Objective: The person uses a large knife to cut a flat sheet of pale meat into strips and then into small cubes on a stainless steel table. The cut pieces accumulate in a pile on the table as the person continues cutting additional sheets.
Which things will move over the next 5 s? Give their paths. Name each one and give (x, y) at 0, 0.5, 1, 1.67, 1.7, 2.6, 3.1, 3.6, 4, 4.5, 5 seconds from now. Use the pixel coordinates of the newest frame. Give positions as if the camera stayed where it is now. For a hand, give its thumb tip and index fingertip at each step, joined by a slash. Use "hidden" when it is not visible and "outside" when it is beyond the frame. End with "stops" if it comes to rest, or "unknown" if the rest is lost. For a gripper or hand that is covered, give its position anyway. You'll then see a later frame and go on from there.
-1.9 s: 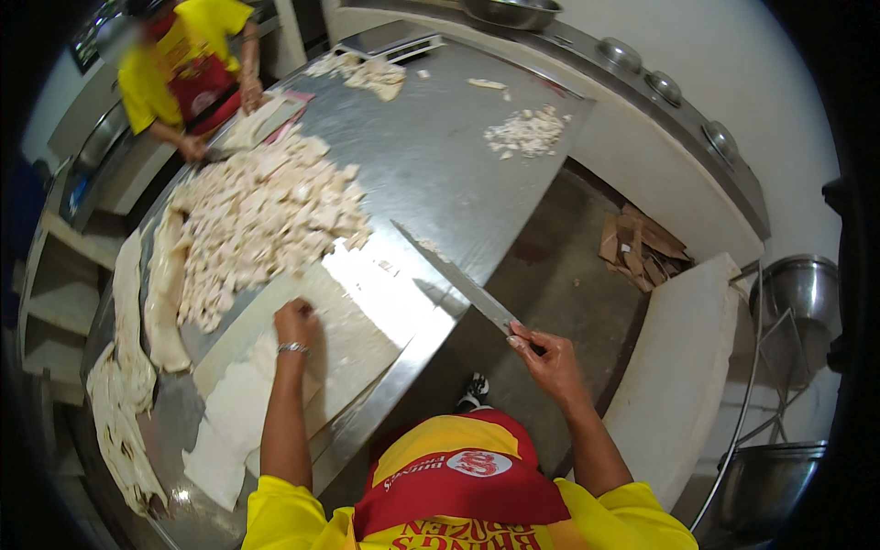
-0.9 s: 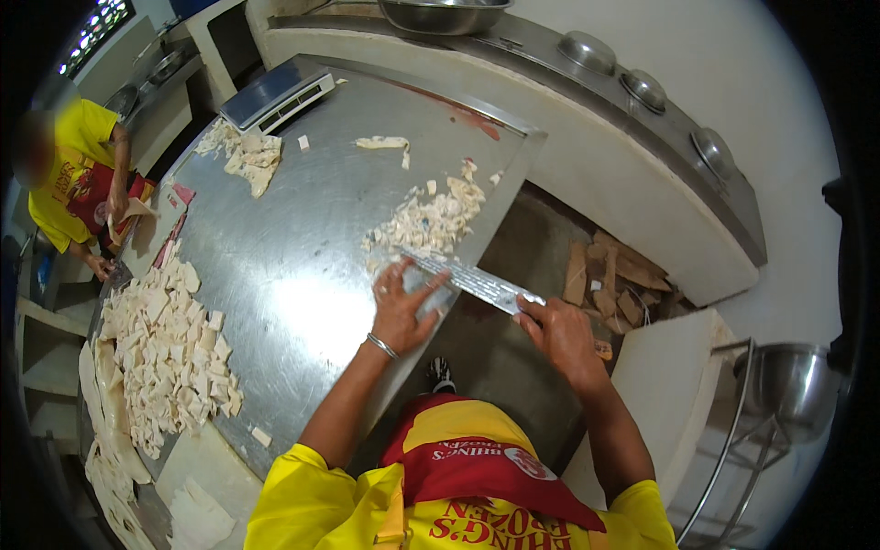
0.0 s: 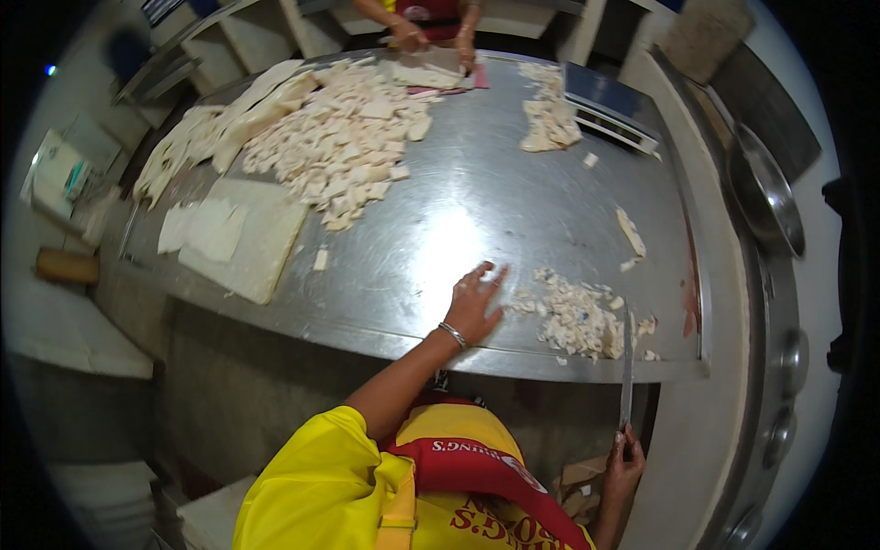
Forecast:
large knife: (627, 379) (545, 321) (409, 306) (406, 286) (413, 286) (444, 269) (416, 270) (344, 260) (336, 234) (299, 275) (291, 269)
flat pale pinkish meat sheet: (206, 228) (206, 228) (208, 224) (169, 179) (173, 173) (200, 159) (163, 167) (220, 232) stops
left hand: (499, 311)/(503, 269) (252, 270)/(238, 254) (245, 243)/(242, 238) (137, 150)/(150, 142) (131, 143)/(142, 137) (107, 78)/(109, 77) (119, 145)/(125, 139) (294, 254)/(295, 252) (272, 281)/(269, 265) (268, 263)/(269, 254) (271, 266)/(271, 257)
right hand: (619, 437)/(625, 428) (553, 393)/(558, 382) (411, 376)/(423, 366) (411, 352)/(422, 344) (414, 351)/(425, 344) (447, 342)/(457, 335) (422, 330)/(433, 324) (364, 279)/(370, 279) (341, 254)/(349, 256) (322, 313)/(330, 302) (307, 308)/(314, 295)

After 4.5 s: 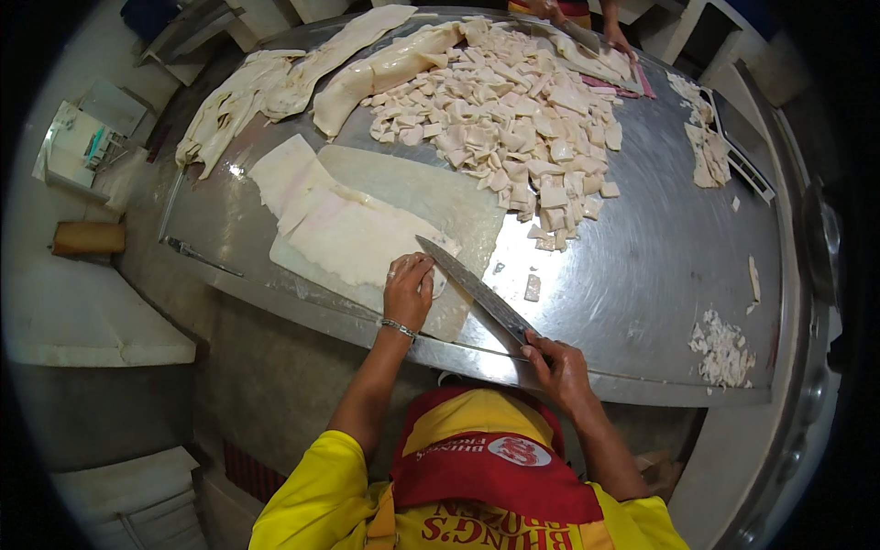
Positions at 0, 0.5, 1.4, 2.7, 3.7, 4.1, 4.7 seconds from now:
large knife: (485, 297) (468, 287) (456, 268) (478, 298) (517, 317) (495, 348) (499, 323)
left hand: (427, 274)/(429, 263) (433, 278)/(434, 267) (432, 279)/(436, 267) (436, 271)/(433, 251) (437, 274)/(435, 252) (431, 312)/(433, 295) (431, 310)/(437, 298)
right hand: (527, 350)/(529, 333) (502, 342)/(507, 324) (482, 326)/(488, 306) (502, 367)/(511, 348) (531, 387)/(542, 372) (520, 415)/(528, 401) (522, 397)/(531, 380)

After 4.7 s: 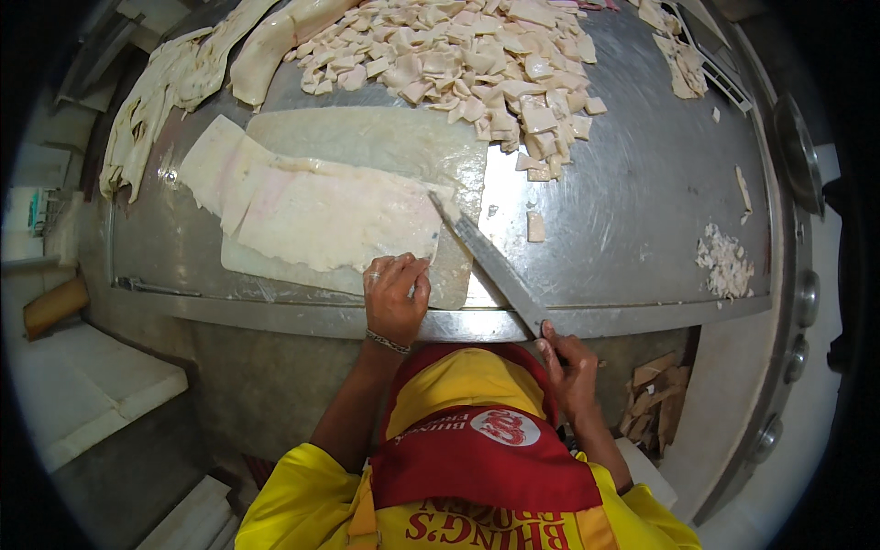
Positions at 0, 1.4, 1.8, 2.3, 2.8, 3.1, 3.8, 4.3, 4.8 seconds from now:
large knife: (499, 272) (560, 272) (536, 334) (430, 272) (422, 240) (421, 212) (427, 234) (445, 240) (453, 274)
flat pale pinkish meat sheet: (308, 206) (306, 183) (301, 185) (277, 175) (287, 176) stops
left hand: (421, 277)/(424, 261) (370, 129)/(364, 108) (442, 292)/(462, 259) (366, 203)/(377, 178) (394, 200)/(404, 183) stops
right hand: (543, 349)/(548, 329) (566, 363)/(575, 347) (496, 416)/(510, 405) (417, 363)/(433, 351) (410, 315)/(430, 309) (409, 287)/(426, 282) (409, 307)/(427, 299) (430, 317)/(448, 310) (434, 360)/(449, 351)

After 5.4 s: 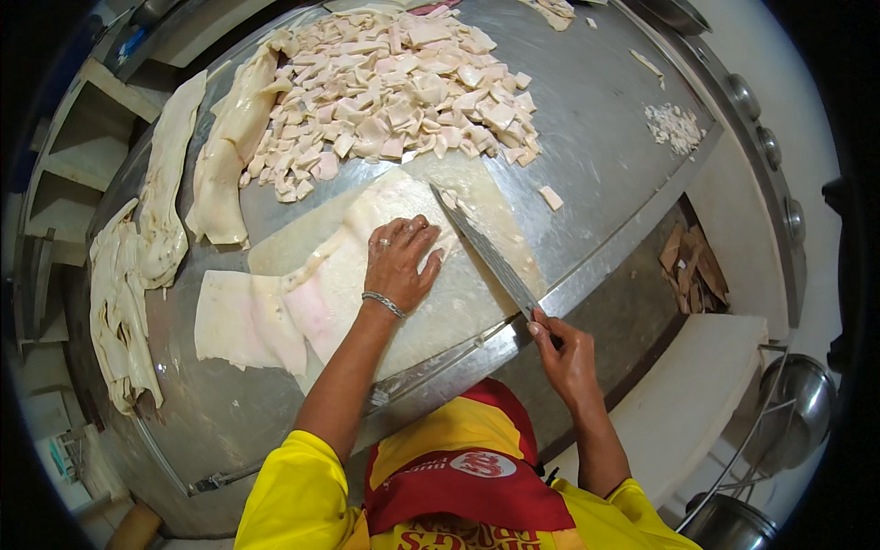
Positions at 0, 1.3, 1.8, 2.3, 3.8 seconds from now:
large knife: (492, 260) (495, 258) (519, 291) (528, 285) (474, 249)
left hand: (437, 255)/(435, 231) (440, 254)/(436, 230) (440, 256)/(438, 231) (439, 265)/(440, 248) (433, 258)/(434, 244)
right hand: (535, 329)/(542, 317) (535, 326)/(542, 313) (543, 367)/(544, 357) (537, 365)/(536, 357) (497, 309)/(506, 297)

